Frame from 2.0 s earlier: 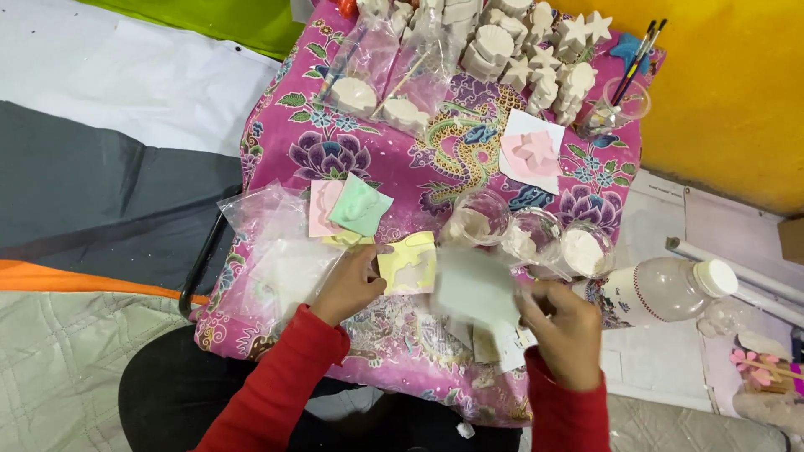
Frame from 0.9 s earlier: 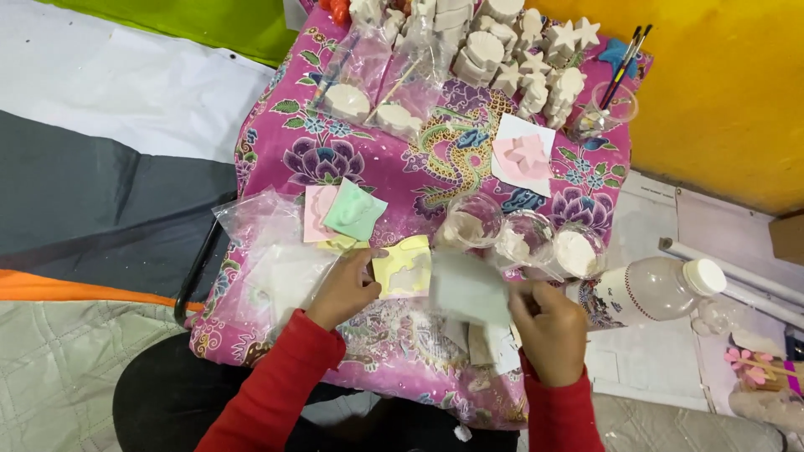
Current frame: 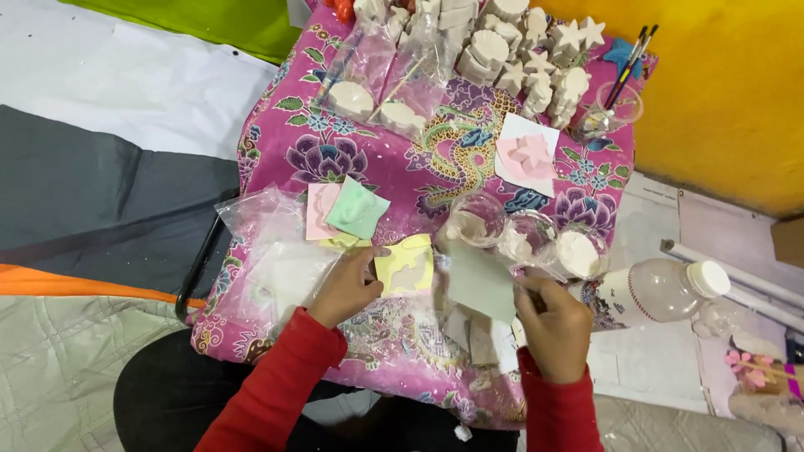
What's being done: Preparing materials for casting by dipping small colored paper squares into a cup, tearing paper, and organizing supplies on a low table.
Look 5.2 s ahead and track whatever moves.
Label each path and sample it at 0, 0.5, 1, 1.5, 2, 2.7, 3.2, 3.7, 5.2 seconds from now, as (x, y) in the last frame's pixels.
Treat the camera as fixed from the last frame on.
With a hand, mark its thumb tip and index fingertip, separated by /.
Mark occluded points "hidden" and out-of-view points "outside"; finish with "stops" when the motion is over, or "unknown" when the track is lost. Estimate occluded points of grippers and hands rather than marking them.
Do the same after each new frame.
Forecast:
white paper sheet: (481, 281) (458, 298) (480, 359) (471, 352) (469, 289) (503, 364) (472, 292) (458, 310) (433, 424)
right hand: (521, 290)/(523, 283) (510, 297)/(513, 289) (527, 323)/(538, 324) (529, 322)/(532, 310) (514, 296)/(513, 288) (535, 325)/(545, 324) (516, 302)/(514, 298) (517, 308)/(519, 296) (487, 392)/(481, 387)

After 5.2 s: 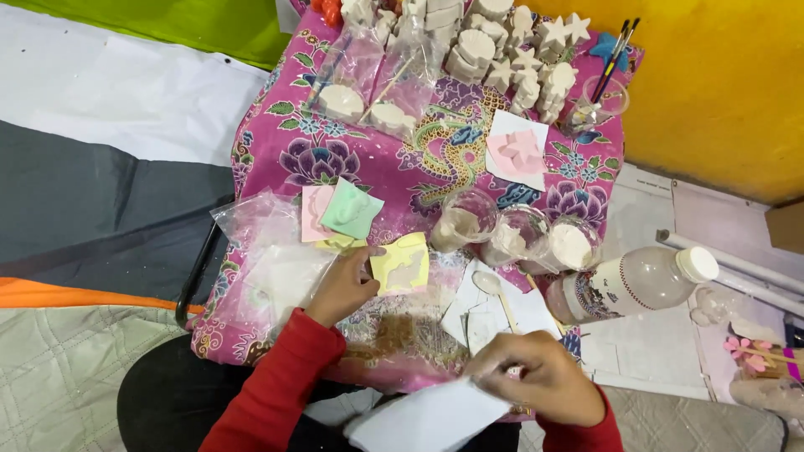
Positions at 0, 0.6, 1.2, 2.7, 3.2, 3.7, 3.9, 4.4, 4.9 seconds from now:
white paper sheet: (430, 417) (435, 351) (451, 301) (454, 310) (475, 272) (443, 310) (452, 341) (479, 273) (466, 312)
right hand: (482, 384)/(476, 379) (492, 359)/(478, 331) (497, 323)/(488, 291) (505, 327)/(503, 294) (510, 290)/(502, 263) (494, 314)/(477, 283) (504, 338)/(500, 305) (508, 291)/(498, 262) (498, 314)/(494, 279)

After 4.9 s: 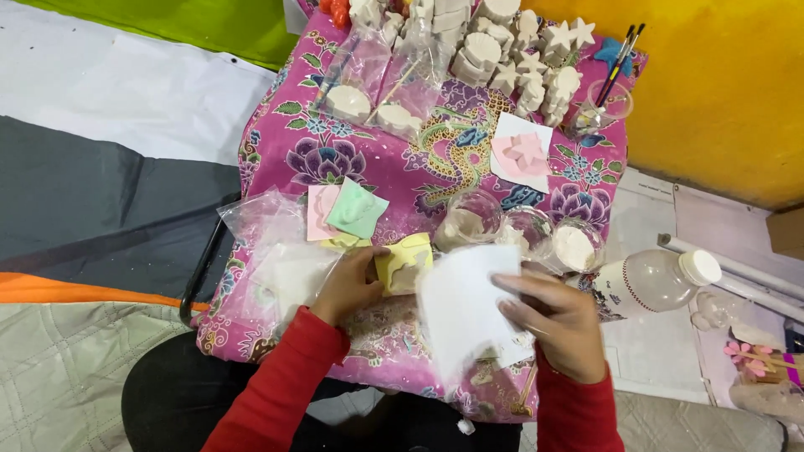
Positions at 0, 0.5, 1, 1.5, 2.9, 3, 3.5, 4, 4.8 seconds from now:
white paper sheet: (470, 308) (452, 298) (441, 369) (421, 352) (479, 282) (432, 347) (473, 280) (428, 406) (444, 321)
right hand: (501, 310)/(497, 275) (495, 314)/(487, 283) (484, 351)/(488, 281) (483, 361)/(477, 353) (514, 299)/(514, 296) (482, 355)/(485, 353) (510, 301)/(515, 291) (481, 371)/(480, 365) (480, 343)/(479, 335)

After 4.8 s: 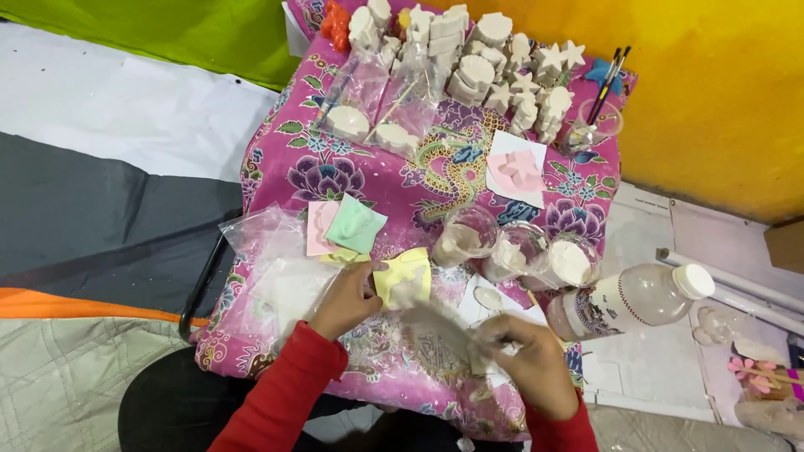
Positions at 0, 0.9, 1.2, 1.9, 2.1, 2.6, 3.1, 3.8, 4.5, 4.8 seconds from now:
white paper sheet: (442, 329) (478, 292) (460, 297) (462, 312) (441, 341) (424, 398) (459, 295) (447, 300) (463, 293) (459, 295)
right hand: (478, 351)/(476, 343) (499, 310)/(502, 309) (500, 312)/(499, 309) (486, 332)/(485, 321) (499, 322)/(497, 310) (481, 381)/(454, 364) (508, 310)/(508, 298) (490, 322)/(481, 302) (506, 320)/(503, 291) (506, 323)/(503, 293)

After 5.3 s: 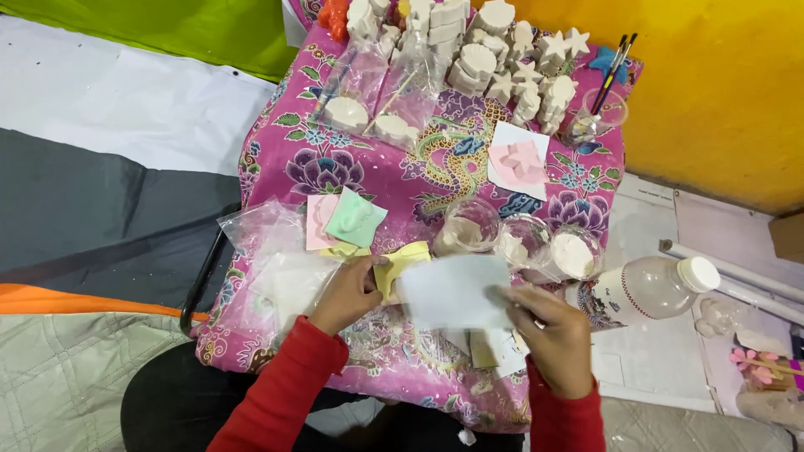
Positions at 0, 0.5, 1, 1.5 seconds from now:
white paper sheet: (455, 293) (473, 332) (479, 284) (456, 346)
right hand: (506, 311)/(499, 286) (522, 330)/(527, 308) (521, 310)/(512, 283) (513, 343)/(518, 318)

